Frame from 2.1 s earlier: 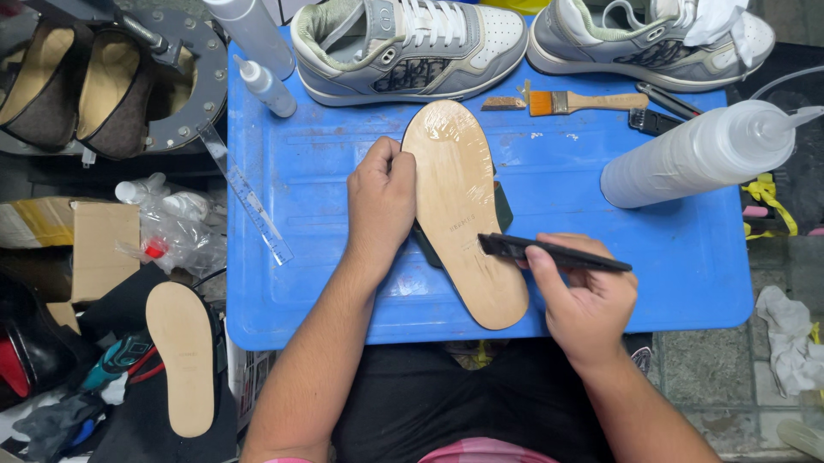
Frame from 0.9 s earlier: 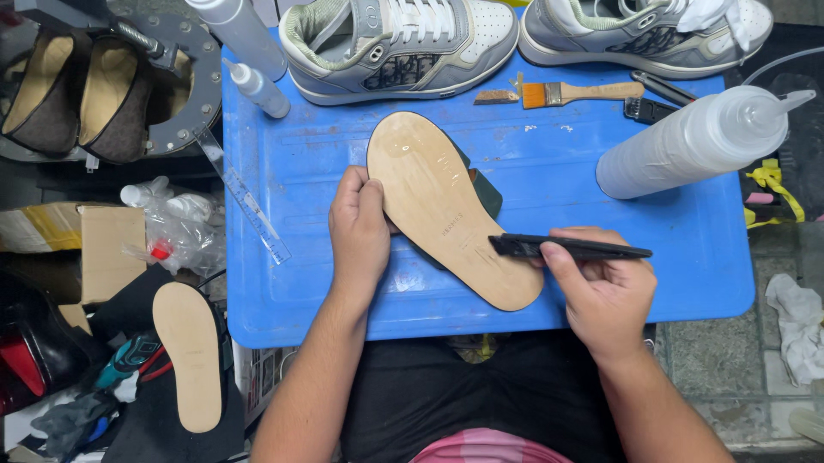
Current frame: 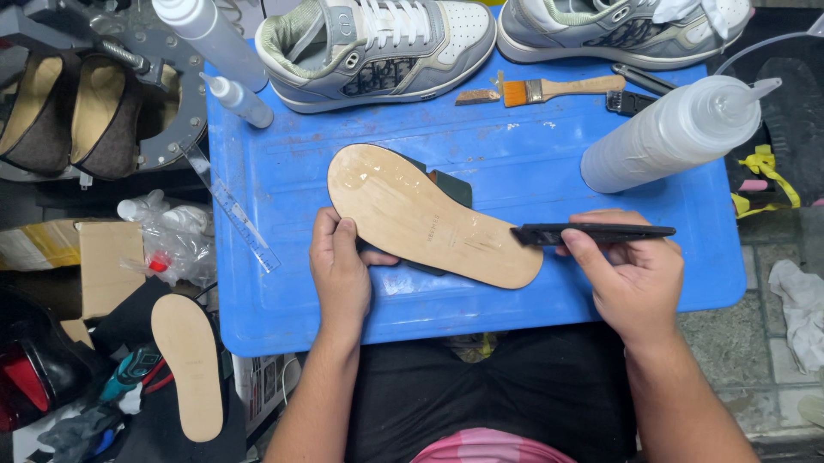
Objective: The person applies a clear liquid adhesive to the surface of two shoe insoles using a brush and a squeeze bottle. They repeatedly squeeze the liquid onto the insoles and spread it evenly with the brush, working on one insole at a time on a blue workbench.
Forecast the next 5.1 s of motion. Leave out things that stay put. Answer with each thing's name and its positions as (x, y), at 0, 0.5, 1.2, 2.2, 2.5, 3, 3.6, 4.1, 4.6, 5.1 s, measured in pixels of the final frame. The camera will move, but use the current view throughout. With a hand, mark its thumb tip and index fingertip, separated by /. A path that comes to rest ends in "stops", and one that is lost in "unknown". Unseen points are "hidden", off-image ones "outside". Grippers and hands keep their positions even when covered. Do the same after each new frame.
black glue brush: (592, 233) (568, 230) (588, 254) (476, 270) (475, 268) (438, 236) (431, 210) (408, 204) (439, 190) (442, 252)
right hand: (571, 236)/(573, 221) (551, 235)/(551, 218) (566, 251)/(578, 237) (461, 272)/(465, 254) (458, 266)/(463, 247) (424, 239)/(425, 218) (420, 219)/(412, 202) (412, 218)/(388, 199) (429, 196)/(422, 170) (436, 261)/(425, 238)

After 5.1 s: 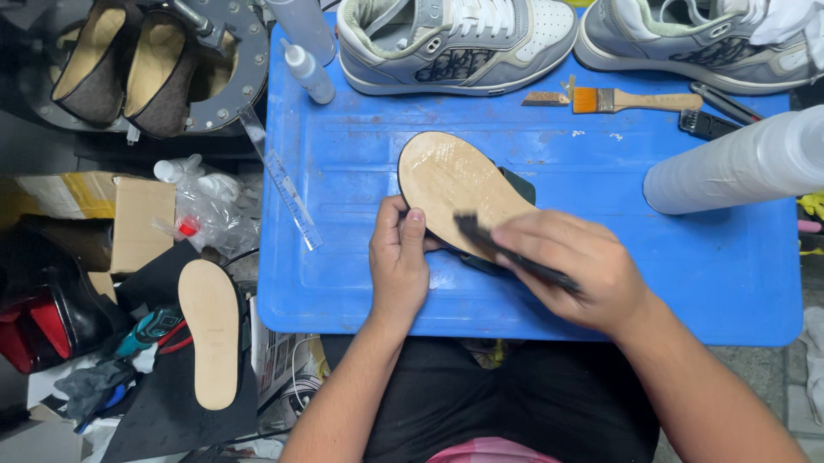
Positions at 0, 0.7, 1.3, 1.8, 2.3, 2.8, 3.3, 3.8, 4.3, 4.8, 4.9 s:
tan sandal sole with dark green strap: (480, 210) (487, 216) (489, 215) (489, 215) (493, 217) (503, 221) stops
black glue brush: (518, 255) (643, 298) (636, 289) (643, 228) (737, 294) (728, 318) (716, 295) (682, 247) (815, 254) (790, 261) (787, 259)
large translucent squeeze bottle: (739, 162) (739, 162) (739, 162) (739, 162) (739, 162) (739, 162) (739, 162) (739, 162) (807, 192) (725, 200) (723, 198)
left hand: (417, 209)/(427, 207) (409, 211)/(423, 209) (410, 211)/(422, 209) (410, 209)/(424, 209) (413, 214)/(382, 180) (436, 242)/(379, 159) (456, 267)/(511, 162) (458, 264)/(516, 172) stops
right hand: (507, 263)/(504, 238) (624, 291)/(632, 275) (615, 282)/(633, 267) (634, 235)/(636, 216) (748, 288)/(750, 278) (783, 275)/(748, 305) (752, 253)/(717, 264) (795, 196)/(642, 162) outside/(806, 173) (703, 235)/(752, 184) (701, 236)/(752, 186)

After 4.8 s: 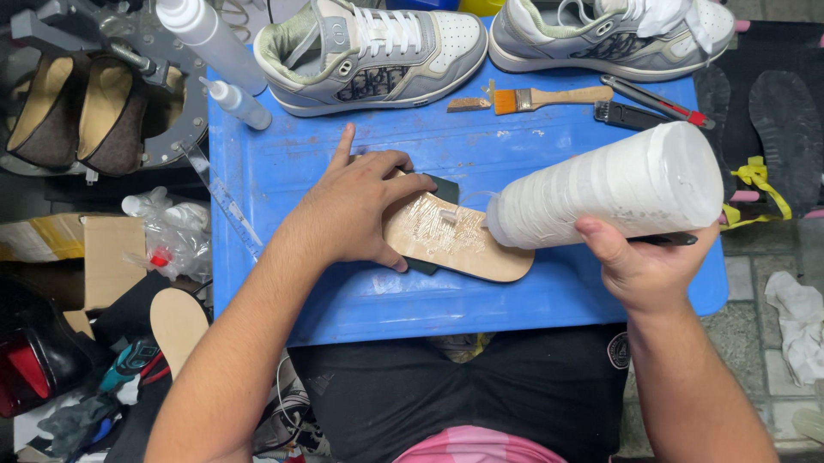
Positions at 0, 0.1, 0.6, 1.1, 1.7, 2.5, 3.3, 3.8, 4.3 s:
black glue brush: (659, 239) (657, 237) (649, 232) (703, 259) (670, 282) (596, 229) (601, 267) (540, 182) (512, 177)
large translucent squeeze bottle: (605, 189) (602, 188) (593, 185) (633, 207) (600, 233) (590, 162) (640, 116) stops
left hand: (395, 274)/(432, 186) (396, 275)/(433, 186) (396, 277)/(433, 188) (397, 278)/(434, 187) (399, 276)/(432, 189) (378, 280)/(365, 141) (400, 281)/(438, 197) stops
right hand: (584, 223)/(624, 172) (582, 224)/(625, 174) (566, 218)/(608, 171) (611, 234)/(659, 184) (577, 262)/(619, 213) (665, 139)/(610, 144) (625, 222)/(595, 231) (523, 207)/(529, 184) (495, 195)/(503, 177)

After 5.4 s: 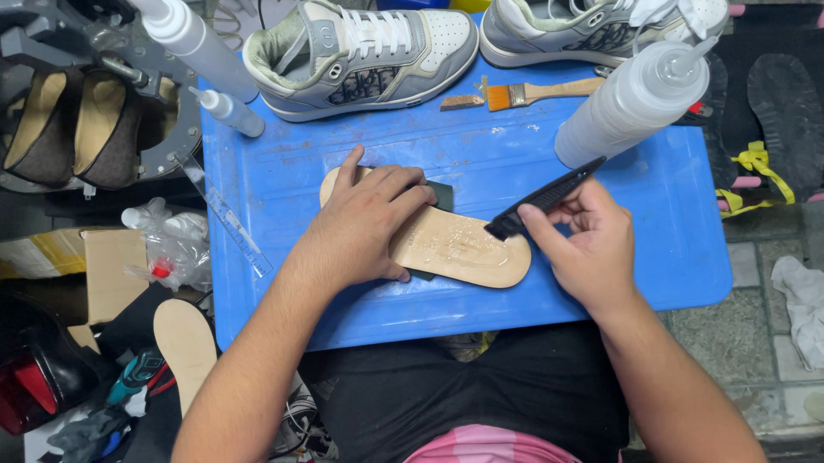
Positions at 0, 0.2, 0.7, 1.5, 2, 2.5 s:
black glue brush: (545, 199) (595, 204) (577, 216) (590, 206) (591, 189) (561, 190)
left hand: (401, 283)/(431, 199) (403, 284)/(428, 198) (410, 287)/(425, 196) (448, 293)/(408, 217) (452, 290)/(403, 224) (476, 286)/(402, 244)
right hand: (526, 211)/(537, 193) (570, 209)/(587, 193) (554, 220)/(570, 206) (572, 195)/(575, 200) (574, 176)/(572, 180) (544, 177)/(544, 185)

